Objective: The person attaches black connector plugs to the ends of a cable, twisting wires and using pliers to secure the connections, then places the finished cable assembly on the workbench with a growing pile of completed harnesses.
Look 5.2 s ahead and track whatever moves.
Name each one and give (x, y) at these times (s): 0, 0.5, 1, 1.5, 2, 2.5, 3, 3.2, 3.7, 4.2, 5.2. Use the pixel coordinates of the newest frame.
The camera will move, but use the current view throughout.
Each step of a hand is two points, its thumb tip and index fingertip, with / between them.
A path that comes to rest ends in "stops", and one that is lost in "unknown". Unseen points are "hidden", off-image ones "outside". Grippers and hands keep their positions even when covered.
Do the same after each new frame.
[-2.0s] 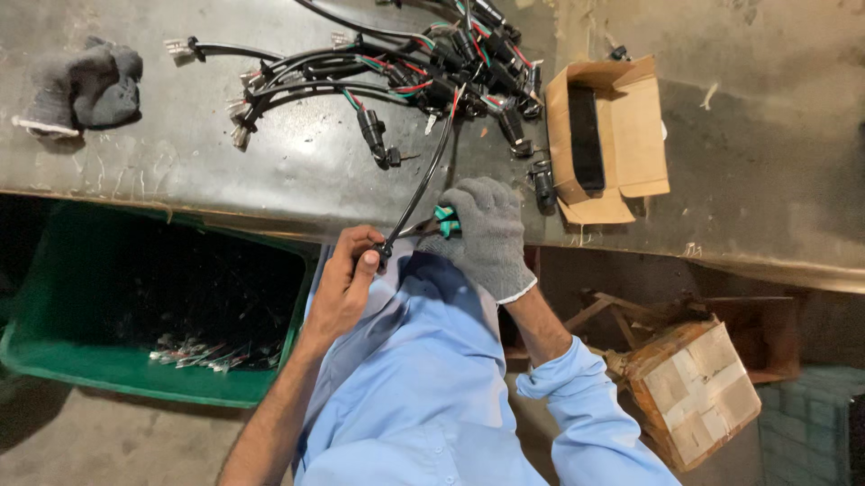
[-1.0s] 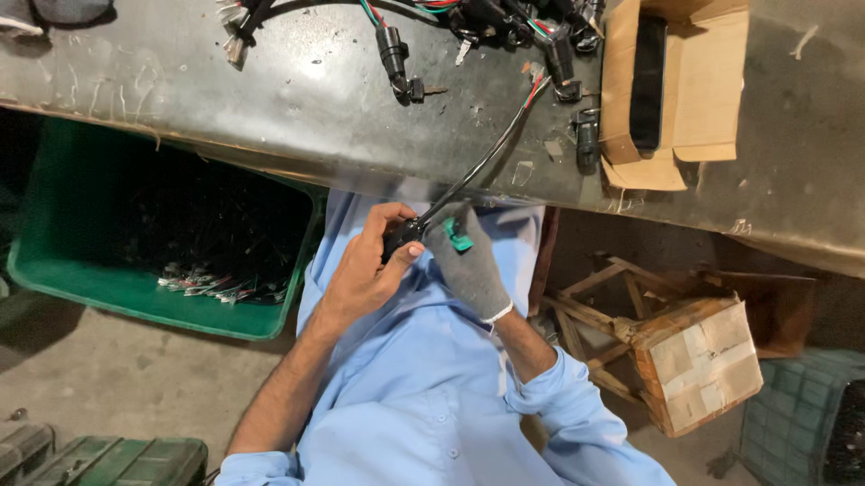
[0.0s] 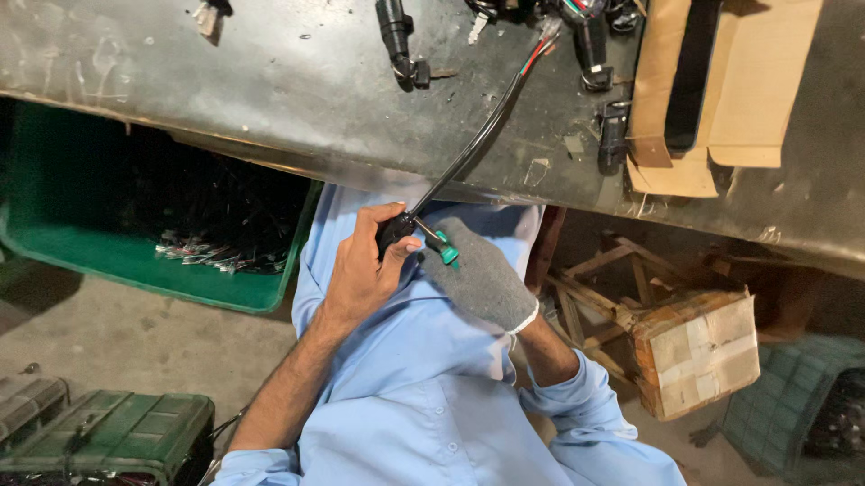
green-handled needle-nose pliers: (441, 246) (442, 245) (437, 246) (433, 244) (434, 242) (430, 237) (439, 241) (441, 240) (441, 243) (435, 233) (478, 118)
black cable with ignition switch: (466, 154) (473, 154) (472, 154) (468, 151) (477, 150) (473, 148) (485, 171) (485, 174) (479, 150) (468, 152) hidden
left hand: (416, 240)/(395, 209) (413, 239)/(397, 208) (410, 236)/(398, 206) (404, 234)/(393, 202) (408, 227)/(394, 201) (413, 230)/(392, 195) (408, 244)/(405, 219) (409, 244)/(403, 220) (420, 234)/(396, 197) (417, 222)/(392, 191) (327, 29)/(325, 11)
right hand: (422, 257)/(443, 241) (424, 261)/(443, 238) (420, 258)/(439, 244) (414, 256)/(436, 243) (415, 252)/(434, 236) (410, 246)/(424, 228) (419, 248)/(425, 226) (417, 247)/(425, 222) (422, 255)/(434, 229) (413, 243)/(428, 224) (447, 140)/(486, 97)

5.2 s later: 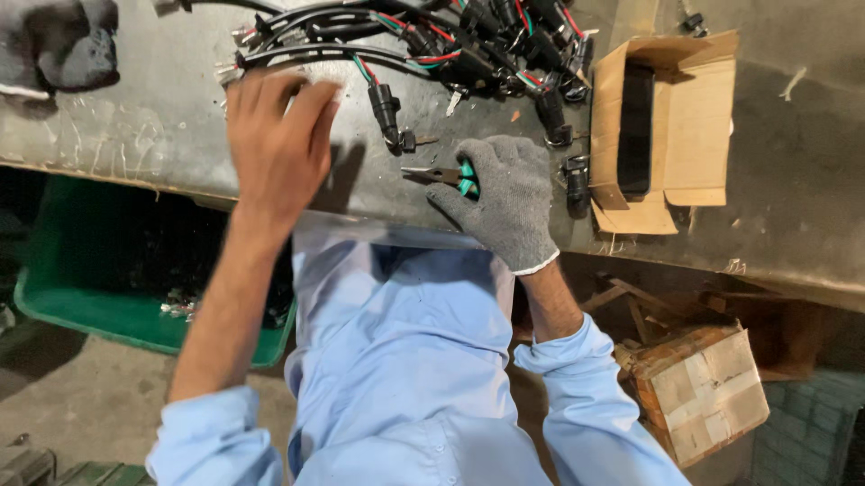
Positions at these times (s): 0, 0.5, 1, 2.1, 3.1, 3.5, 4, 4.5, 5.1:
black cable with ignition switch: hidden (290, 66) (379, 232) (383, 186) (392, 288) (399, 279) (468, 208) (502, 231) (497, 239)
left hand: (327, 111)/(326, 98) (372, 133)/(396, 118) (324, 452)/(350, 454) (181, 408)/(174, 404) (312, 252)/(275, 248) (336, 258)/(305, 250) (413, 297)/(405, 259) (414, 292)/(401, 264) (419, 292)/(428, 271)
right hand: (432, 196)/(462, 159) (446, 199)/(517, 146) (405, 262)/(404, 259) (401, 225)/(402, 217) (408, 310)/(406, 293) (408, 293)/(402, 272) (440, 249)/(429, 251) (445, 267)/(436, 256) (420, 297)/(434, 276)

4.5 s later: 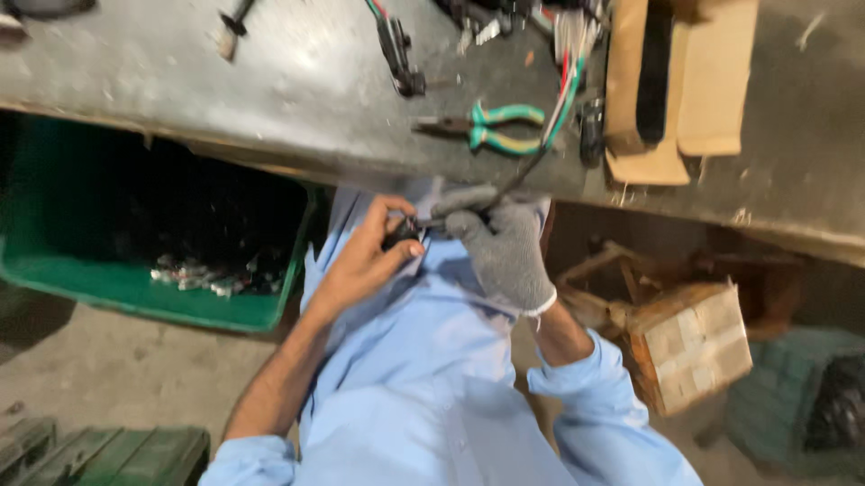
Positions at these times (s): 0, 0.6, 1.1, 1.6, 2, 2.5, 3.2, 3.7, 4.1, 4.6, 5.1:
green-handled needle-nose pliers: (481, 128) (481, 128) (481, 128) (481, 128) (481, 128) (482, 236) (437, 241) (436, 248) (436, 251) (434, 245) (431, 232)
black cable with ignition switch: (514, 182) (508, 191) (503, 170) (499, 169) (496, 165) (471, 163) (488, 189) (461, 165) (462, 160) (468, 156) (466, 136)
left hand: (422, 247)/(408, 219) (428, 247)/(436, 226) (433, 246)/(434, 224) (433, 248)/(433, 222) (423, 235)/(415, 195) (419, 248)/(399, 208) (414, 259)/(411, 238) (415, 244)/(394, 216) (415, 243)/(394, 211) (411, 236)/(395, 204) (411, 223)/(388, 191)
right hand: (456, 219)/(446, 208) (430, 251)/(445, 229) (439, 245)/(448, 219) (438, 236)/(443, 226) (433, 236)/(442, 217) (453, 215)/(480, 206) (431, 246)/(431, 226) (418, 260)/(432, 241) (419, 263)/(437, 246) (416, 255)/(435, 245) (419, 250)/(429, 223)

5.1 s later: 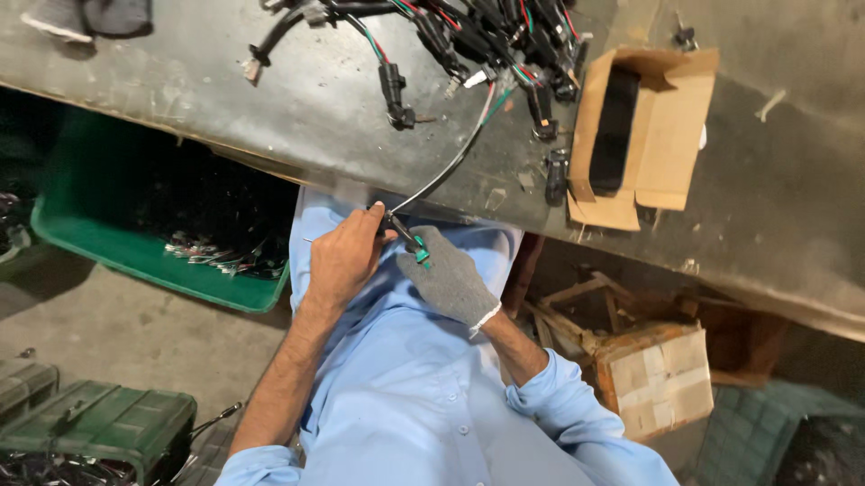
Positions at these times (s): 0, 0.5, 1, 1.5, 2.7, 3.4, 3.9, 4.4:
green-handled needle-nose pliers: (412, 244) (408, 240) (413, 242) (407, 244) (453, 180) (456, 164) (461, 158) (461, 156)
black cable with ignition switch: (453, 165) (454, 164) (447, 200) (453, 176) (104, 195) hidden hidden hidden
bunch of black cable harnesses: (446, 31) (446, 31) (446, 31) (446, 31) (446, 31) (446, 31) outside outside
left hand: (396, 235)/(379, 204) (394, 230)/(377, 200) (381, 236)/(382, 218) (390, 231)/(382, 199) (223, 205)/(204, 199) outside outside (426, 12)/outside
right hand: (400, 259)/(414, 235) (393, 250)/(405, 237) (392, 250)/(402, 231) (387, 253)/(406, 244) (443, 188)/(452, 165) (433, 173)/(464, 144) (435, 165)/(468, 141) (434, 165)/(467, 142)

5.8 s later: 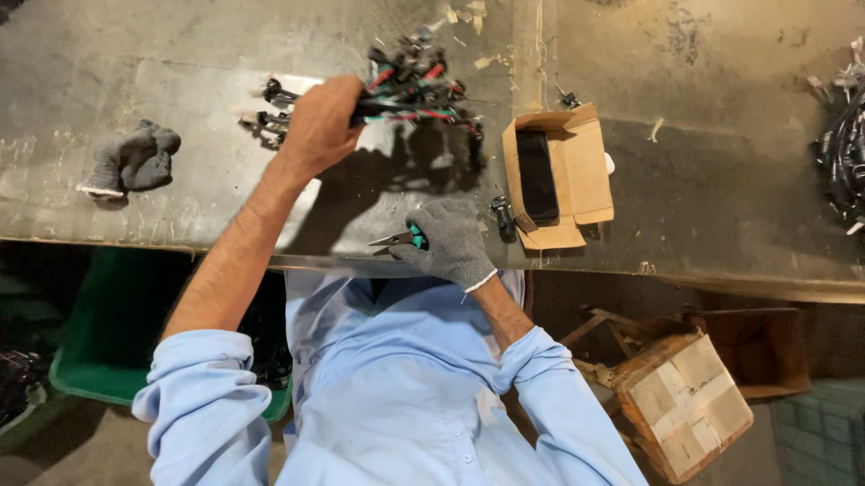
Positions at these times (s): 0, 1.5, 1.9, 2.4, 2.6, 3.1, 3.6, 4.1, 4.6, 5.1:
bunch of black cable harnesses: (372, 104) (369, 155) stops
black lock cylinder: (504, 219) (502, 218) (492, 244) hidden hidden hidden hidden hidden hidden hidden
black cable with ignition switch: hidden hidden hidden hidden hidden (376, 160) (388, 280) (387, 296) (405, 255) (453, 241)
left hand: (371, 112)/(364, 92) (413, 318)/(416, 298) (360, 313)/(357, 297) (344, 294)/(341, 282) (344, 233)/(346, 220) (354, 160)/(363, 152) (359, 292)/(350, 265) (341, 276)/(320, 276) (309, 282)/(287, 230) (393, 305)/(390, 288)
right hand: (396, 254)/(413, 225) (470, 242)/(487, 218) (479, 236)/(485, 230) (417, 180)/(418, 151) (463, 230)/(463, 218) (476, 262)/(475, 246) (430, 295)/(426, 283) (401, 310)/(400, 295) (401, 294)/(402, 274) (414, 285)/(411, 273)

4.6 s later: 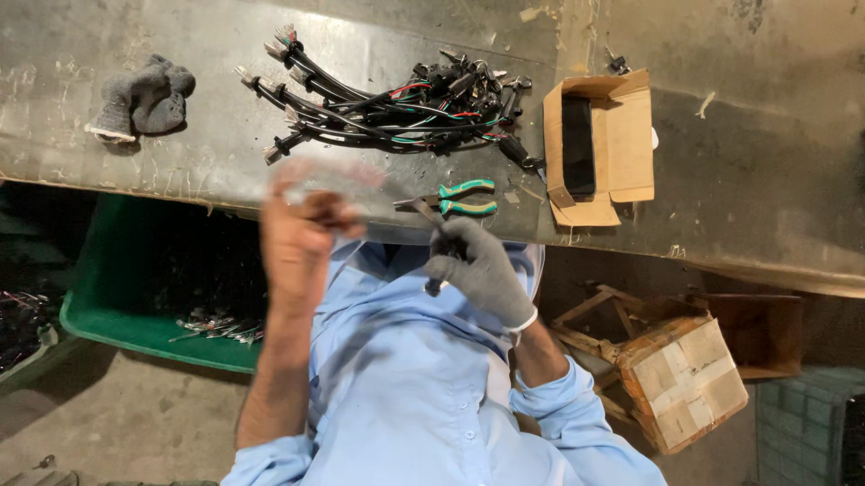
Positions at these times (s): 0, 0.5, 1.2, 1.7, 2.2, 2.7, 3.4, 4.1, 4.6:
green-handled needle-nose pliers: (449, 201) (449, 201) (449, 201) (449, 201) (449, 201) (457, 265) (426, 275) (434, 273) (429, 287)
black cable with ignition switch: (435, 223) (484, 210) (499, 254) (469, 234) (469, 229) (441, 217) (467, 241) (456, 231) (450, 222)
left hand: (339, 246)/(314, 188) (416, 273)/(413, 254) (413, 283)/(413, 264) (418, 285)/(413, 258) (408, 279)/(412, 261) (401, 267)/(389, 243) (412, 288)/(404, 270) (412, 281)/(400, 262) (410, 277)/(393, 255)
right hand: (429, 264)/(431, 242) (441, 254)/(438, 242) (418, 288)/(426, 267) (425, 278)/(431, 253) (418, 269)/(423, 259) (450, 255)/(459, 245) (418, 281)/(417, 259) (423, 284)/(428, 271) (418, 298)/(436, 289)

